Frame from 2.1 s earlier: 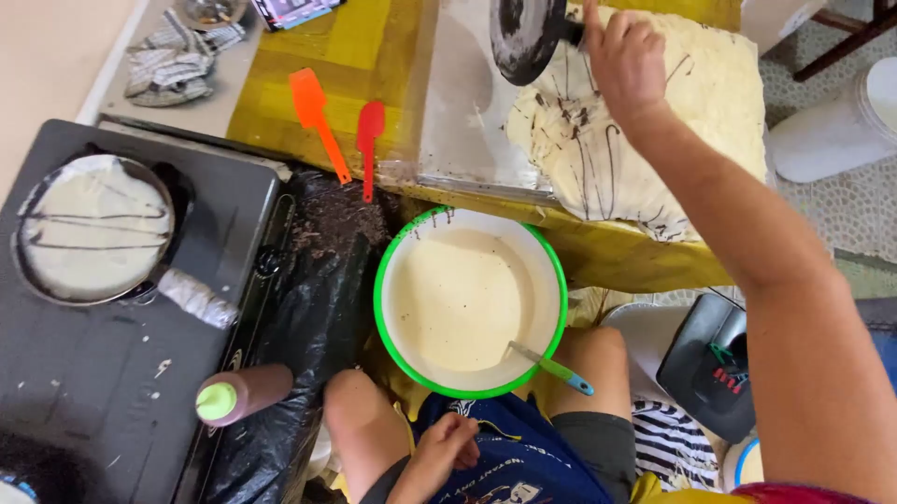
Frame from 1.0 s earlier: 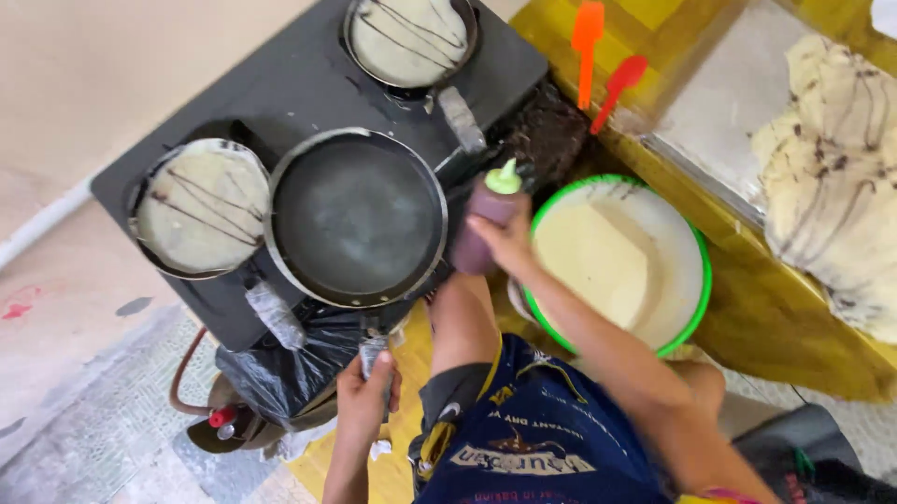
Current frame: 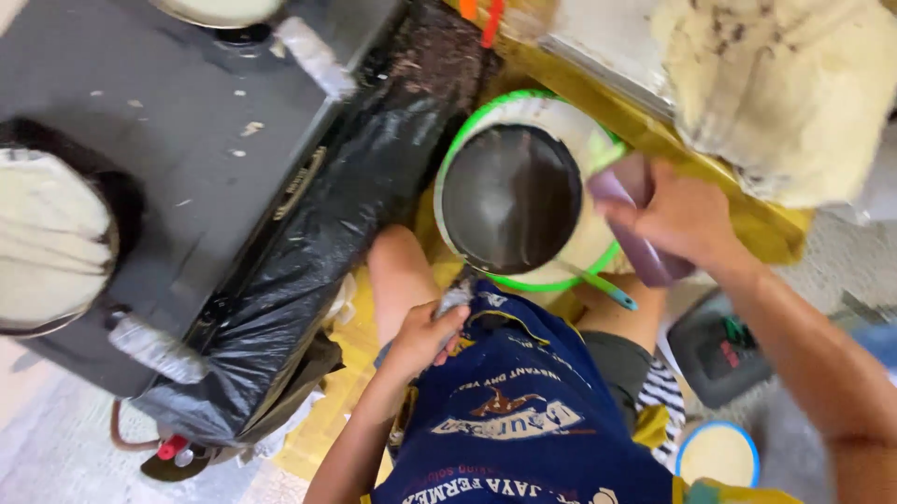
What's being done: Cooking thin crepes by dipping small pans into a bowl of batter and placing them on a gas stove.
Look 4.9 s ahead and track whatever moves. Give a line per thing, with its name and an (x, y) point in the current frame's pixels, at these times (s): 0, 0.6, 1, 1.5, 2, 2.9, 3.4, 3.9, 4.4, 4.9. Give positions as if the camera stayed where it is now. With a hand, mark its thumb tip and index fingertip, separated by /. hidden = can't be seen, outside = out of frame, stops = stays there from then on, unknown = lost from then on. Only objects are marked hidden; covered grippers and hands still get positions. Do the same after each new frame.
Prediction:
small black frying pan with wrapped handle: (509, 200) (182, 197) (497, 211) (528, 185) (524, 163) (590, 205) (614, 220) (628, 224) (593, 214) (563, 219)
chocolate squeeze bottle with green cap: (638, 217) (446, 201) (330, 192) stops
metal ladle with green handle: (596, 283) (596, 283) (584, 263) (633, 241) (617, 187) (628, 201) (656, 210) (639, 213) (584, 264) (582, 274)
left hand: (464, 307)/(456, 327) (331, 363)/(336, 368) (456, 296)/(440, 318) (460, 251)/(430, 257) (472, 233)/(462, 259) (526, 241)/(512, 270) (523, 285)/(503, 303) (532, 295)/(517, 314) (479, 273)/(461, 280) (457, 270)/(458, 278)
right hand: (604, 217)/(642, 185) (374, 218)/(390, 163) (608, 276)/(604, 270) (696, 289)/(692, 266) (689, 261)/(681, 227) (691, 284)/(693, 247) (704, 291)/(716, 257) (716, 295)/(717, 264) (611, 295)/(625, 298) (619, 294)/(606, 290)

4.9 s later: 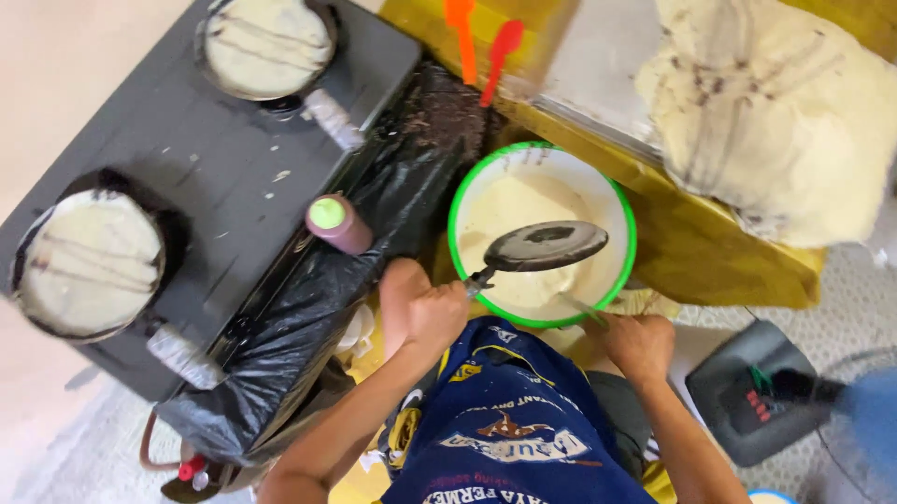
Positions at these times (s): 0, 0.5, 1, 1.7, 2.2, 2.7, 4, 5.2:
small black frying pan with wrapped handle: (544, 248) (545, 237) (421, 133) (89, 271) (99, 263) stops
small black frying pan with wrapped handle: (88, 265) (88, 265) (25, 239) (519, 163) (746, 32) (738, 1) (476, 261) (135, 289)
chocolate squeeze bottle with green cap: (339, 224) (339, 224) (339, 224) (339, 224) (339, 224) (339, 224) (520, 287) (332, 232)
metal ladle with green handle: (579, 307) (602, 321) stops
left hand: (453, 297)/(454, 304) (415, 337)/(399, 320) (300, 299)/(319, 295) (143, 340)/(167, 341) unknown
right hand: (608, 323)/(596, 319) (375, 322)/(370, 314) (93, 335)/(99, 344) (610, 265)/(568, 247) (775, 135)/(800, 83) (797, 95)/(828, 32) (525, 312)/(518, 259) (326, 267)/(340, 208)

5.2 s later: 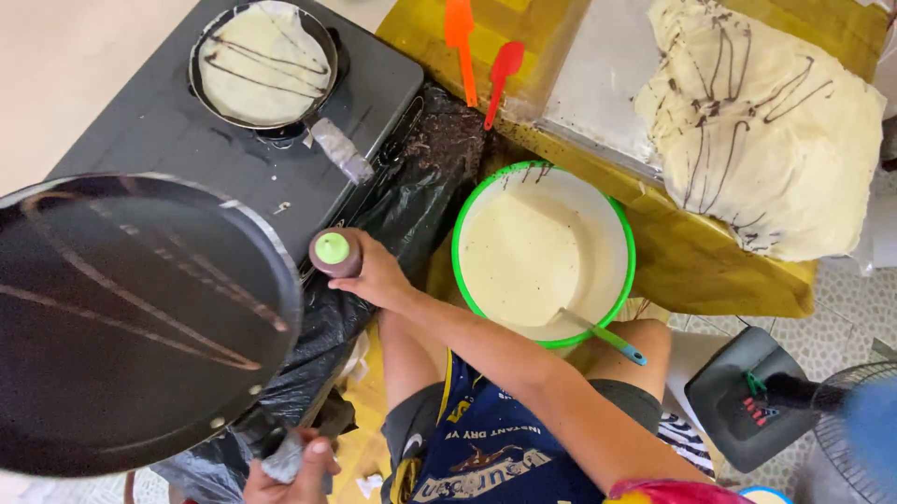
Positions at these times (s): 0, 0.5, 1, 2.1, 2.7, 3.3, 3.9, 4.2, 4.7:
small black frying pan with wrapped handle: (129, 325) (493, 258) (507, 245) (518, 202) (578, 282) (599, 268) (610, 260) (590, 277) (566, 259)
metal ladle with green handle: (601, 335) (593, 321) (632, 299) (629, 263) (616, 279) (676, 263) (654, 273) (681, 262) (599, 321)
left hand: (322, 436)/(316, 432) (472, 358)/(452, 373) (469, 314)/(441, 314) (521, 321)/(511, 331) (550, 333)/(526, 345) (560, 369)/(543, 376) (564, 374)/(546, 379) (536, 354)/(524, 367) (492, 339)/(467, 343)
right hand: (334, 291)/(346, 229) (620, 339)/(620, 348) (705, 340)/(698, 325) (736, 341)/(709, 311) (672, 342)/(674, 317) (745, 345)/(739, 310) (745, 348)/(732, 317) (726, 343)/(741, 315) (622, 349)/(616, 351)

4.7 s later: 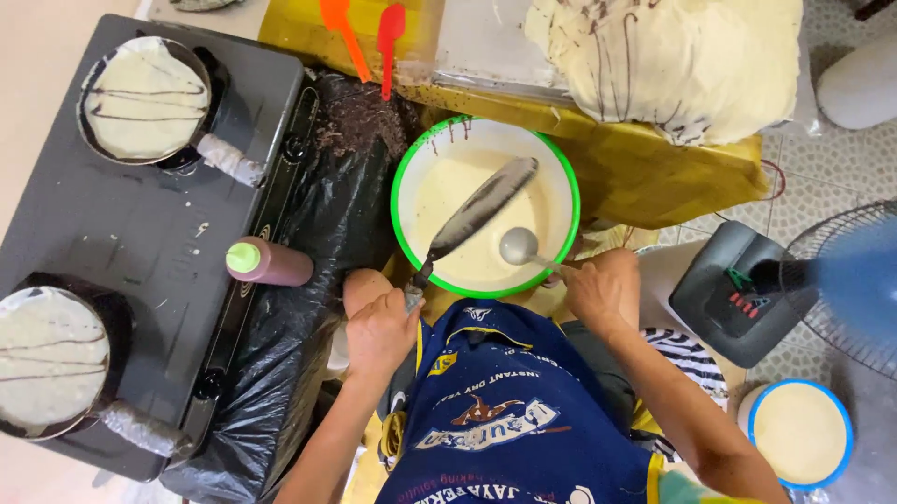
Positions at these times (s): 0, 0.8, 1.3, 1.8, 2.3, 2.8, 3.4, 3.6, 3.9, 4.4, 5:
small black frying pan with wrapped handle: (482, 209) (448, 216) (170, 87) (149, 96) (143, 107) stops
small black frying pan with wrapped handle: (144, 101) (144, 101) outside (535, 61) outside outside (112, 343) (180, 315) (425, 244) (487, 229) (110, 311)
chocolate squeeze bottle with green cap: (269, 262) (269, 262) (269, 262) (269, 262) (269, 262) (269, 262) (263, 259) (303, 245) (496, 270) (559, 228) (295, 245)
metal ladle with green handle: (541, 259) (551, 267) stops
left hand: (420, 303)/(397, 312) (449, 292)/(446, 304) (253, 159)/(268, 171) (183, 172)/(230, 169) (387, 264)/(429, 275) (446, 230)/(440, 212) (260, 419)/(264, 434) (278, 411)/(291, 432) (416, 348)/(412, 370) (461, 327)/(456, 347) (261, 409)/(274, 413)
right hand: (566, 280)/(563, 284) (272, 152)/(285, 151) (312, 61)/(294, 78) (591, 151)/(567, 151) (671, 51)/outside (555, 55)/(566, 63) (260, 295)/(266, 225) (283, 253)/(293, 216) (457, 299)/(469, 247) (527, 264)/(549, 224) (285, 280)/(287, 236)

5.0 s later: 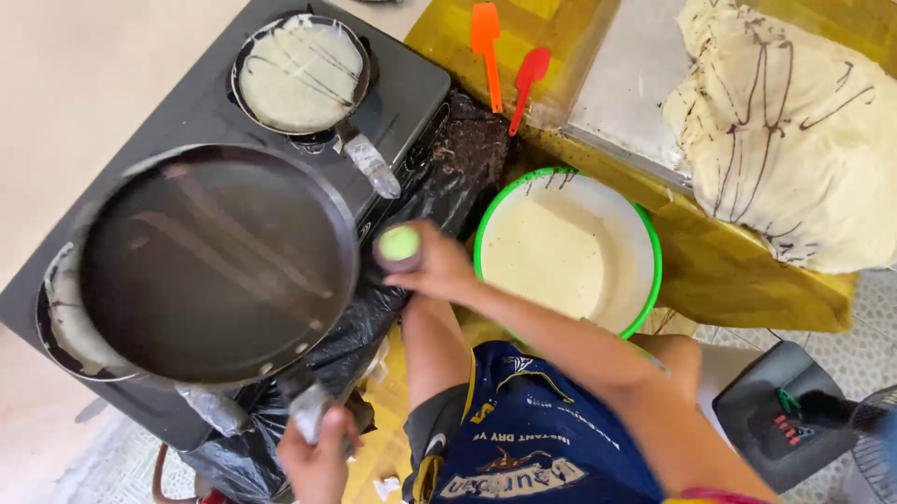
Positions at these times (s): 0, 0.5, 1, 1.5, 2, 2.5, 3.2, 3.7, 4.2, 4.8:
small black frying pan with wrapped handle: (217, 266) (482, 260) (522, 255) (544, 243) (534, 231) (587, 261) (603, 272) (547, 254) (563, 263) (566, 258)
chocolate squeeze bottle with green cap: (401, 249) (368, 262) stops
metal ladle with green handle: (626, 343) (622, 342) (663, 307) (637, 291) (652, 256) (645, 278) (688, 279) (641, 308) (602, 333) (624, 353)
left hand: (340, 410)/(349, 417) (460, 379)/(449, 394) (488, 326)/(457, 325) (512, 306)/(499, 330) (509, 327)/(514, 349) (552, 311)/(541, 338) (555, 351)/(539, 367) (516, 330)/(489, 331) (492, 323)/(489, 327) (512, 337)/(502, 335)
right hand: (391, 284)/(401, 239) (595, 327)/(606, 323) (720, 340)/(716, 337) (703, 348)/(696, 320) (729, 329)/(718, 295) (698, 347)/(700, 313) (729, 358)/(740, 325) (674, 356)/(683, 343) (636, 358)/(623, 343) (404, 396)/(383, 374)

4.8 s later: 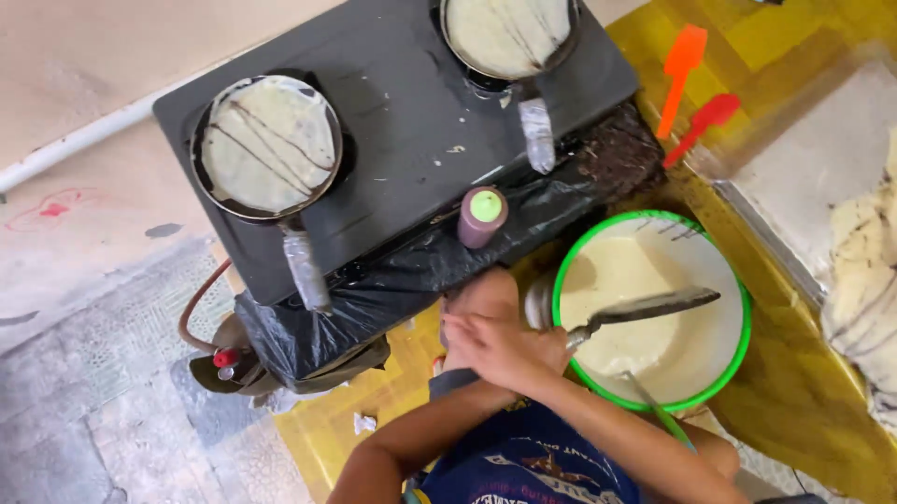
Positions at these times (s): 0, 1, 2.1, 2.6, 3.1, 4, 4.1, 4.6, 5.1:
small black frying pan with wrapped handle: (268, 147) (623, 193) outside outside (400, 178) (641, 346) (650, 349) (608, 293) (293, 186)
small black frying pan with wrapped handle: (653, 305) (264, 153) (260, 158) (260, 158) (260, 158) (260, 158) (260, 158) (260, 158) hidden
chocolate squeeze bottle with green cap: (481, 217) (481, 217) (481, 217) (481, 217) (556, 268) (711, 373) (704, 441) (738, 369) (480, 216)
left hand: (565, 352)/(556, 345) (309, 244)/(319, 256) (417, 320)/(431, 357) (578, 364)/(553, 373) (462, 340)/(458, 333) (571, 415)/(557, 415) (579, 417)/(564, 417) (543, 380)/(531, 392) (404, 365)/(394, 354)
right hand: (457, 353)/(449, 324) (682, 376)/(637, 335) outside outside (513, 279)/(512, 283) (702, 399)/(721, 352) (673, 449)/(691, 399) (702, 344)/(764, 322) (456, 246)/(502, 194)

